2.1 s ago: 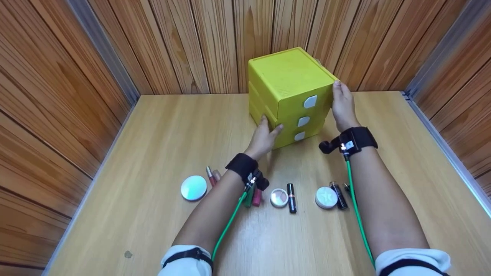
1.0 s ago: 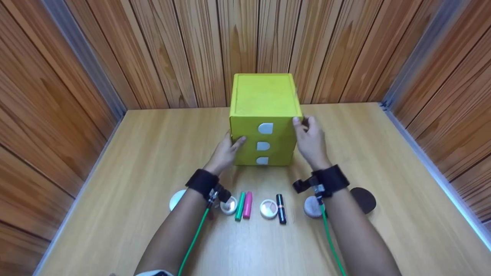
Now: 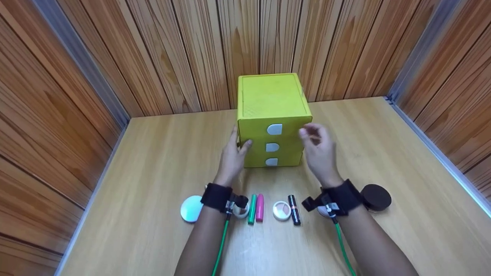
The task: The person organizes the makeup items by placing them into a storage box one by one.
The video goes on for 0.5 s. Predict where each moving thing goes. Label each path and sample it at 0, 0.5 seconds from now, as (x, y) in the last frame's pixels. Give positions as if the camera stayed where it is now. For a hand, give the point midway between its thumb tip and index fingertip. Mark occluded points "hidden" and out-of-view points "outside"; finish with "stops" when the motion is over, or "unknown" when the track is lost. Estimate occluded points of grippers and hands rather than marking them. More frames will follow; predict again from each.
right hand: (305, 129) (282, 130)

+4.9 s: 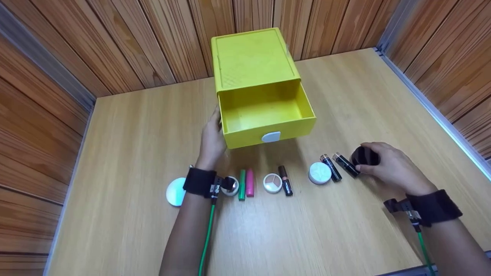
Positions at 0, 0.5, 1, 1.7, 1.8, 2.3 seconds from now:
round black compact: (366, 158) (366, 158) (368, 152) (362, 131) (361, 124) (331, 94)
right hand: (362, 156) (363, 155) (364, 148) (357, 127) (356, 120) (325, 93)

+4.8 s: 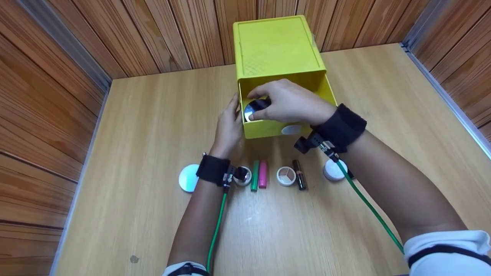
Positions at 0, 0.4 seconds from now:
right hand: (253, 109) (264, 103)

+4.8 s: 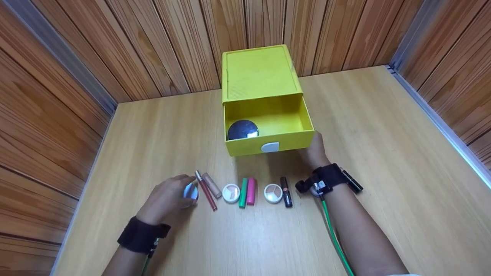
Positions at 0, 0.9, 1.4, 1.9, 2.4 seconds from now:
round shiny pale blue compact: (189, 192) (186, 179) (185, 150) (200, 122) (242, 109)
left hand: (199, 192) (197, 179) (198, 151) (216, 123) (253, 113)

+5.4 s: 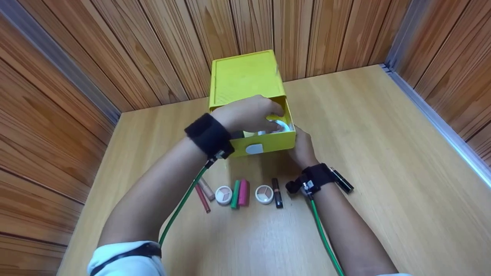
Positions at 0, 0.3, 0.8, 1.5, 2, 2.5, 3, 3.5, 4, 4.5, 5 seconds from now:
yellow drawer with white handle: (254, 133) (254, 133) (254, 133) (254, 133) (254, 133) (254, 133) (252, 129) (253, 129) (251, 126) (251, 120) (251, 117)
left hand: (287, 127) (280, 128) (251, 137) (214, 136) (217, 148) (217, 150) (220, 154) (221, 152) (220, 143) (219, 131) (220, 124)
right hand: (285, 133) (286, 134) (287, 135) (289, 137) (285, 130) (301, 118) (299, 142) (298, 141) (295, 131) (292, 122) (291, 113)

